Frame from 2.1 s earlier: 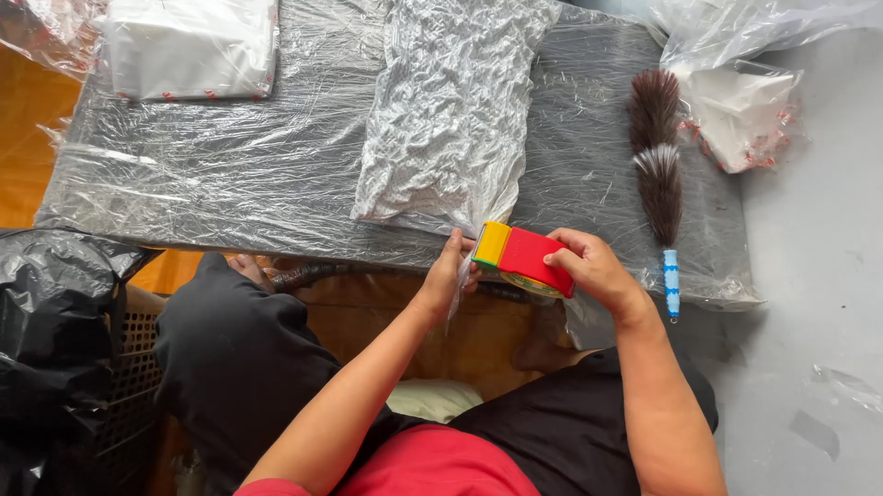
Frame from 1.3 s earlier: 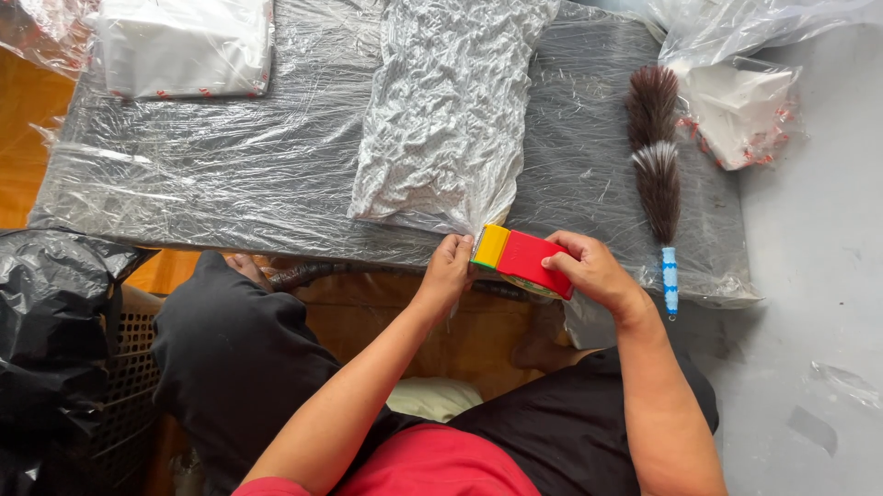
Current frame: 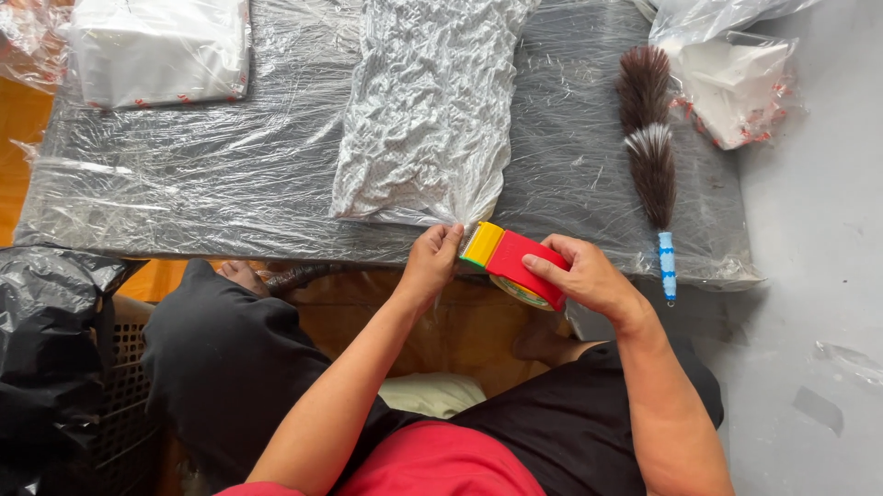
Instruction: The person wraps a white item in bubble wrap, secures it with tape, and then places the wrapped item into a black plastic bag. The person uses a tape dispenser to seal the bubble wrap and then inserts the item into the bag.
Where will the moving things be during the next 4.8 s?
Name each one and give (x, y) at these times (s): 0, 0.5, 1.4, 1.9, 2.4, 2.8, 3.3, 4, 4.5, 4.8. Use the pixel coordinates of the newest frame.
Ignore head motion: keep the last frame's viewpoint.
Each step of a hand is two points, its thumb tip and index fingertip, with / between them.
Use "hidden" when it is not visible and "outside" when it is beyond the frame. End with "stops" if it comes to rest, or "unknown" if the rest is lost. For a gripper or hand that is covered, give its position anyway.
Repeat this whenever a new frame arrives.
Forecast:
red and yellow tape dispenser: (517, 265) (558, 304) (539, 347) (526, 340) (491, 331) (502, 349) (710, 268) (710, 223) (708, 233) (708, 233)
white plastic-wrapped pillow: (429, 105) (421, 108) (417, 136) (419, 136) (424, 140) (429, 124) (421, 138) (425, 141) (420, 136) (417, 137)
left hand: (457, 226)/(461, 244) (440, 227)/(446, 244) (428, 258)/(432, 277) (429, 260)/(432, 278) (442, 275)/(438, 288) (444, 269)/(440, 281) (439, 274)/(435, 292) (437, 274)/(433, 299) (425, 274)/(435, 284) (425, 274)/(436, 283)
right hand: (522, 263)/(528, 268) (569, 302)/(574, 305) (549, 352)/(553, 352) (533, 346)/(542, 346) (495, 331)/(514, 337) (494, 340)/(514, 343) (723, 267)/(739, 281) (706, 222)/(735, 210) (460, 299)/(449, 294) (477, 288)/(474, 289)

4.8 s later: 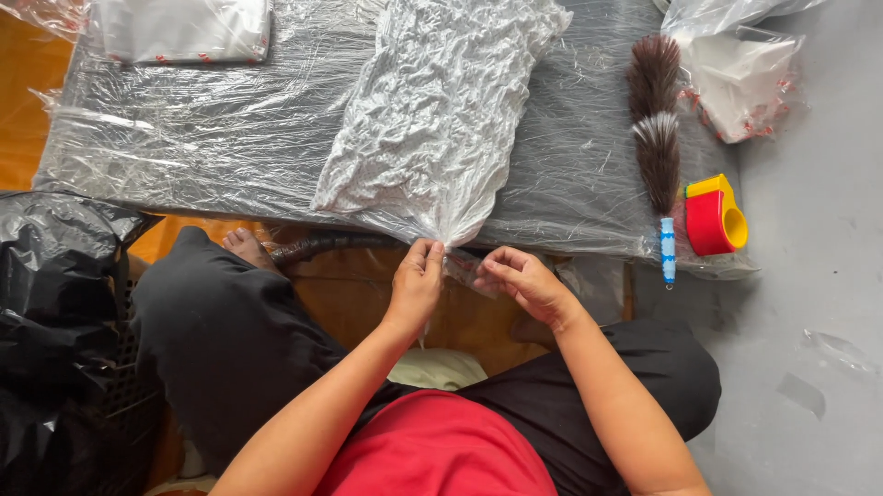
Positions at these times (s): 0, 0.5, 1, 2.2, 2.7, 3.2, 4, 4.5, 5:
white plastic-wrapped pillow: (436, 110) (435, 114) (433, 126) (428, 131) (431, 124) (433, 134) (442, 137) stops
left hand: (436, 246)/(447, 256) (434, 255)/(441, 260) (427, 265)/(431, 276) (416, 284)/(417, 293) (423, 290)/(423, 290) (446, 291)/(451, 279) (473, 288)/(465, 286) stops
right hand: (486, 263)/(482, 264) (471, 273)/(466, 269) (431, 275)/(428, 269) (431, 296)/(438, 307) (401, 274)/(406, 265) (475, 281)/(474, 275) (489, 296)/(482, 289) (500, 297)/(496, 291) (502, 295)/(495, 289)

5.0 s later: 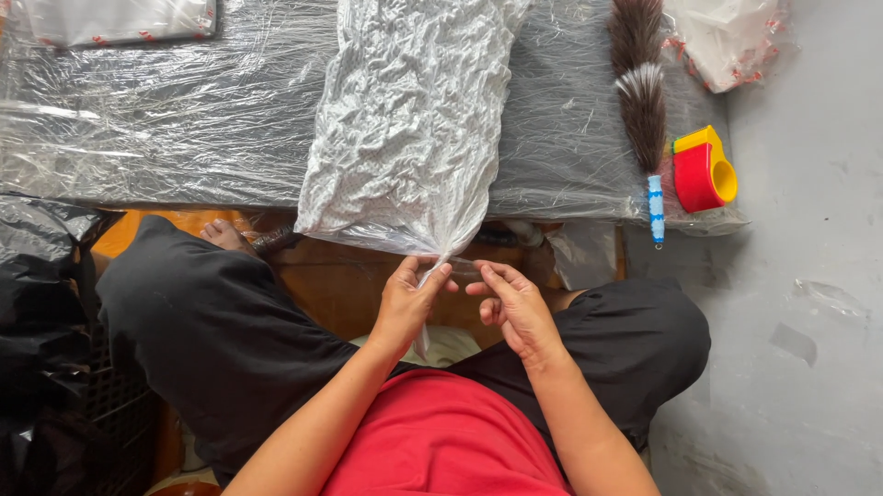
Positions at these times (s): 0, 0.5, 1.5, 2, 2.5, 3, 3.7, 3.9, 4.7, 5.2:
left hand: (448, 266)/(446, 263) (453, 263)/(450, 260) (447, 263)/(444, 262) (445, 268)/(442, 265) (444, 267)/(444, 265) (429, 271)/(444, 269) (434, 273)/(438, 278) (430, 274)/(430, 277) (436, 278)/(433, 272) (432, 269)/(444, 265)
right hand: (485, 268)/(479, 263) (486, 273)/(482, 263) (493, 273)/(487, 263) (477, 280)/(474, 277) (478, 278)/(474, 275) (452, 268)/(447, 264) (412, 265)/(404, 266) (412, 263)/(402, 263) (402, 274)/(403, 270) (449, 276)/(441, 276)

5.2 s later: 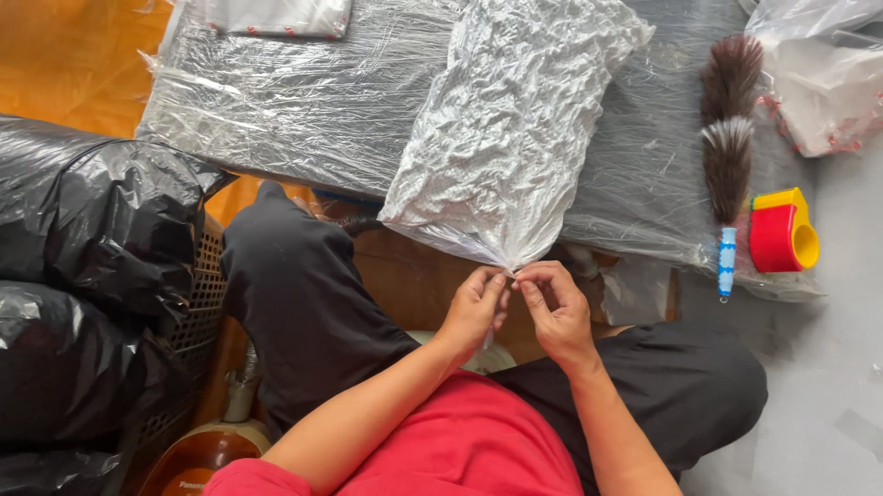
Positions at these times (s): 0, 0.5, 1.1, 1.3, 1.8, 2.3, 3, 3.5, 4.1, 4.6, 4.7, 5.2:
white plastic-wrapped pillow: (510, 127) (527, 118) (528, 118) (525, 115) (531, 112) (535, 113) (535, 109) (542, 94) (544, 90) (547, 83) (549, 80) (550, 64)
left hand: (498, 275)/(510, 274) (526, 263)/(522, 274) (536, 269)/(527, 277) (534, 270)/(530, 279) (531, 272)/(530, 281) (540, 271)/(540, 287) (539, 267)/(537, 284) (510, 256)/(512, 222) (523, 211)/(556, 191) (542, 201)/(567, 178) (541, 210)/(556, 188) (553, 201)/(585, 120)
right hand: (523, 281)/(515, 280) (558, 279)/(553, 274) (548, 279)/(544, 272) (543, 282)/(539, 275) (555, 283)/(545, 271) (554, 285)/(556, 268) (549, 272)/(549, 264) (558, 256)/(555, 241) (564, 240)/(567, 227) (541, 236)/(548, 214) (543, 226)/(556, 198) (552, 188)/(572, 159)

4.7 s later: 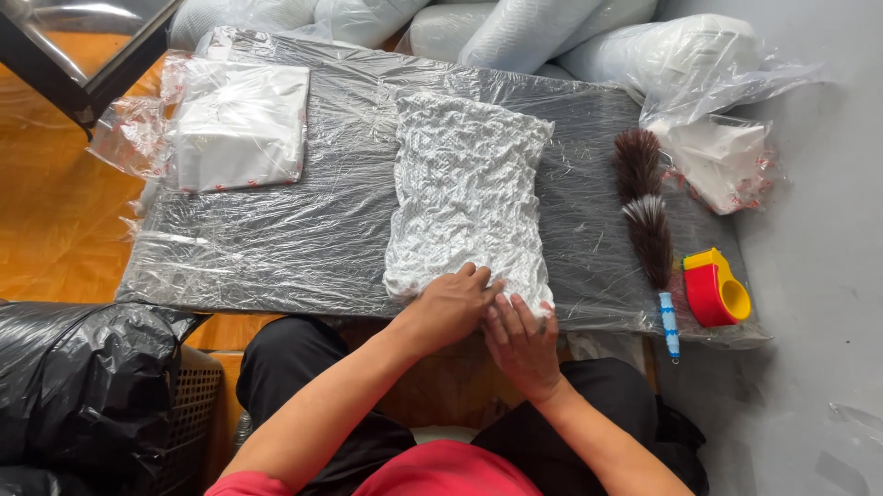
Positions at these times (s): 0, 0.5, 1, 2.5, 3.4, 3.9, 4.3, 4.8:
white plastic-wrapped pillow: (469, 207) (465, 198) (468, 201) (473, 211) (470, 205) (470, 197) (470, 185) (474, 189)
left hand: (484, 312)/(494, 291) (490, 307)/(502, 238) (469, 276)/(476, 245) (474, 281)/(451, 250) (462, 290)/(473, 242) (467, 282)/(472, 235) (480, 252)/(468, 214) (453, 266)/(461, 193)
right hand: (485, 330)/(488, 308) (486, 297)/(498, 271) (485, 290)/(505, 263) (487, 251)/(496, 266) (486, 258)/(504, 224) (477, 279)/(504, 218) (487, 261)/(499, 208) (486, 257)/(496, 209)

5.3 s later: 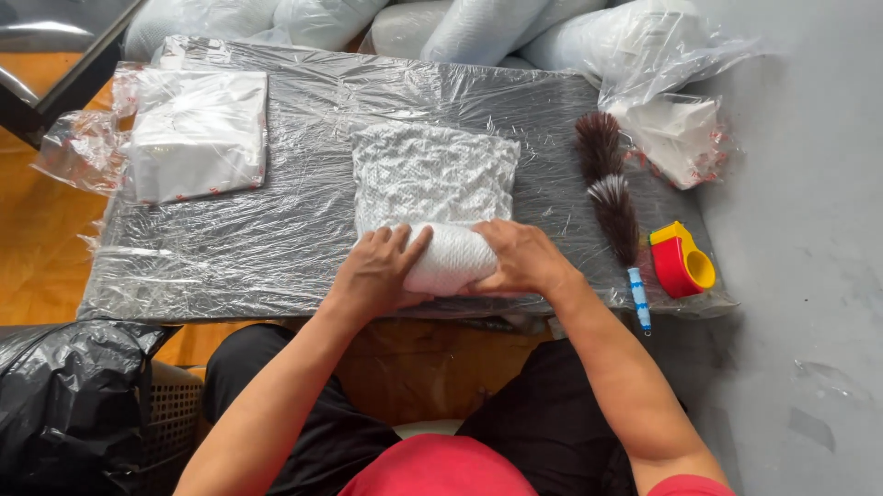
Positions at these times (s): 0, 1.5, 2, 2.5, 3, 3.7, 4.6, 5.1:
white plastic-wrapped pillow: (436, 220) (447, 213) (446, 212) (446, 194) (444, 181) (448, 180) (447, 170) (447, 189)
left hand: (422, 298)/(429, 228) (442, 228)/(427, 194) (441, 273)/(451, 199) (445, 230)/(452, 173) (455, 181)/(448, 153) (465, 156)/(439, 111) (457, 130)/(429, 132) (456, 186)/(432, 143)
right hand: (466, 293)/(471, 233) (465, 228)/(475, 240) (463, 214)/(475, 202) (450, 202)/(468, 166) (452, 148)/(467, 155) (459, 134)/(468, 131) (438, 110)/(456, 132) (455, 145)/(469, 158)

